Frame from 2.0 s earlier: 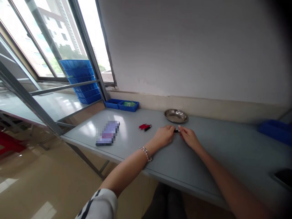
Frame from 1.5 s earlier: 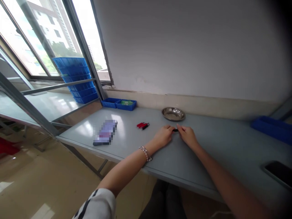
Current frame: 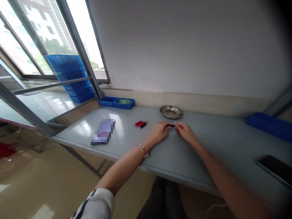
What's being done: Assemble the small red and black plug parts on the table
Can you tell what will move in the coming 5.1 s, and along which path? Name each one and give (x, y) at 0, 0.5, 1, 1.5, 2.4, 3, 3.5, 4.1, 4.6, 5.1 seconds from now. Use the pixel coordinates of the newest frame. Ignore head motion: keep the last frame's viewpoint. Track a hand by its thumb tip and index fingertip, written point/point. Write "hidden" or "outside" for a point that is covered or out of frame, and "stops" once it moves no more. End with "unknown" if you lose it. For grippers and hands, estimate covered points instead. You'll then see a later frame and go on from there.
black plug sleeve: (172, 126) (171, 127) (153, 121) (150, 125) (143, 117) (139, 120) (136, 122) stops
black plug sleeve: (143, 125) (143, 125) (143, 125) (143, 125) (143, 125) (146, 123) (160, 124) (173, 128) stops
small metal plug insert: hidden (176, 126) hidden hidden hidden hidden hidden (193, 130) stops
left hand: (170, 127)/(172, 126) (168, 124)/(171, 127) (151, 121)/(150, 123) (147, 123)/(146, 123) (142, 119)/(141, 119) (145, 125)/(144, 123) (157, 125)/(157, 125) (171, 129)/(173, 128) (170, 127)/(172, 127) (170, 127)/(171, 126)
right hand: (174, 122)/(177, 131) (175, 126)/(176, 125) (192, 128)/(192, 129) (193, 130)/(192, 130) (192, 128)/(191, 127) (191, 128)/(191, 126) (185, 117)/(185, 122) (174, 122)/(178, 132) stops

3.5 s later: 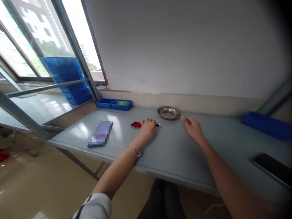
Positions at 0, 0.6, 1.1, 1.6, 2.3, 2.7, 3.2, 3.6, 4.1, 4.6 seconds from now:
black plug sleeve: (158, 125) (169, 128) (169, 127) (169, 127) (157, 123) (132, 121) (132, 123) stops
red plug sleeve: (139, 126) (139, 126) (139, 126) (139, 126) (139, 126) (139, 126) (142, 124) (158, 123) (170, 128) (168, 128)
small metal plug insert: hidden hidden hidden hidden (176, 125) hidden hidden hidden (188, 129) (188, 129)
left hand: (155, 126)/(155, 126) (168, 130)/(170, 129) (168, 128)/(169, 127) (167, 128)/(169, 127) (157, 122)/(158, 122) (131, 122)/(130, 121) (143, 126)/(141, 124) (154, 124)/(154, 125) (168, 129)/(169, 128) (167, 128)/(169, 128)
right hand: (182, 118)/(182, 123) (171, 123)/(175, 132) (172, 124)/(174, 130) (172, 123)/(175, 132) (175, 126)/(175, 125) (185, 127)/(185, 129) (185, 128)/(186, 125) (172, 123)/(172, 128) (171, 121)/(175, 133) (170, 126)/(174, 131)

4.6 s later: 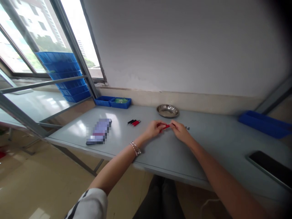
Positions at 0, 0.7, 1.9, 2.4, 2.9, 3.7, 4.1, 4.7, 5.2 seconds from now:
red plug sleeve: (167, 126) (166, 125) hidden hidden (130, 121) stops
red plug sleeve: (136, 123) (136, 123) (136, 123) (139, 122) (166, 127) (167, 127) (167, 126) (166, 125) (160, 127)
left hand: (166, 126)/(168, 127) (166, 125)/(168, 126) (132, 119)/(130, 119) (136, 124)/(136, 123) (163, 128)/(163, 127) (166, 127)/(167, 128) (164, 126)/(166, 126) (163, 124)/(165, 125) (160, 126)/(160, 129)
right hand: (169, 124)/(173, 129) (169, 122)/(173, 131) (181, 126)/(185, 125) (178, 122)/(183, 124) (168, 122)/(170, 132) (170, 122)/(173, 128) (168, 124)/(171, 128) (169, 124)/(171, 130) (166, 127)/(166, 130)

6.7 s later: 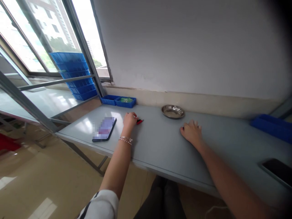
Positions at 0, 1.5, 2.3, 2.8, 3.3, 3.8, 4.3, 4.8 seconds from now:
black plug sleeve: (138, 121) (138, 121) (138, 121) (138, 121) (138, 121) (154, 130) (165, 128) (169, 127)
red plug sleeve: (139, 122) (169, 125) (158, 125) (131, 118) stops
small metal plug insert: (195, 130) (195, 130) (195, 130) (194, 130) (194, 130) (194, 130) (174, 128) (173, 127)
small metal plug insert: hidden hidden (171, 125) (176, 126) (181, 126) stops
left hand: (138, 119)/(136, 117) (168, 127)/(170, 127) (159, 125)/(158, 128) (132, 117)/(130, 118) (150, 121)/(146, 121) (152, 133)/(152, 130) (165, 132)/(165, 130) (168, 129)/(170, 128)
right hand: (183, 127)/(185, 127) (173, 124)/(175, 130) (170, 126)/(171, 127) (184, 126)/(182, 127) (189, 128)/(191, 127) (192, 132)/(194, 133) (173, 128)/(173, 126) (172, 129)/(172, 126)

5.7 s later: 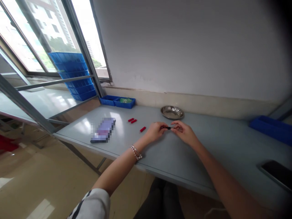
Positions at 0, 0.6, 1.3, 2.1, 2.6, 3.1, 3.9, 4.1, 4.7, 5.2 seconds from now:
black plug sleeve: (168, 128) (168, 128) (127, 114) hidden hidden hidden (139, 126) stops
black plug sleeve: (149, 134) (149, 134) (149, 134) (149, 134) (149, 134) (156, 133) (165, 130) stops
red plug sleeve: (131, 120) (131, 120) (131, 120) (131, 120) (139, 119) (140, 122) (141, 128) stops
small metal plug insert: (191, 131) (191, 131) (191, 131) (190, 130) (190, 130) (172, 130) (171, 129) stops
left hand: (167, 130)/(169, 129) (167, 130)/(169, 128) (126, 115)/(126, 115) (131, 119)/(130, 119) (142, 121)/(141, 122) (155, 135)/(155, 131) (165, 133)/(167, 131) stops
right hand: (171, 128)/(171, 126) (171, 128)/(174, 132) (194, 122)/(195, 124) (191, 133)/(189, 132) (190, 130)/(191, 130) (172, 130)/(173, 129) (170, 130)/(170, 128) (170, 131)/(170, 129) (170, 129)/(171, 133) (171, 130)/(172, 134)

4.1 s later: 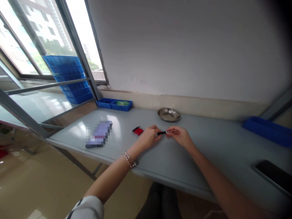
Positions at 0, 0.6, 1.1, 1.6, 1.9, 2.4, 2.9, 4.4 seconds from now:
black plug sleeve: (162, 133) (162, 132) (163, 133) (164, 134) (161, 129) (134, 128) hidden (133, 130)
red plug sleeve: (141, 132) (141, 132) (141, 132) (141, 132) (141, 132) (141, 132) (141, 131) (160, 134)
small metal plug insert: (167, 132) (167, 133) (167, 131) (166, 130) (165, 129) hidden hidden (136, 127)
small metal plug insert: hidden hidden hidden hidden hidden (183, 131) (180, 128) (165, 134)
left hand: (162, 136)/(163, 133) (162, 136)/(163, 133) (161, 137)/(163, 134) (161, 137)/(164, 135) (158, 131)/(159, 129) (132, 128)/(132, 128) (140, 134)/(138, 132) (157, 137)/(157, 136)
right hand: (167, 133)/(167, 132) (167, 132)/(168, 135) (168, 132)/(169, 136) (167, 132)/(172, 138) (169, 129)/(169, 135) (182, 134)/(181, 131) (179, 128)/(178, 129) (165, 134)/(165, 133)

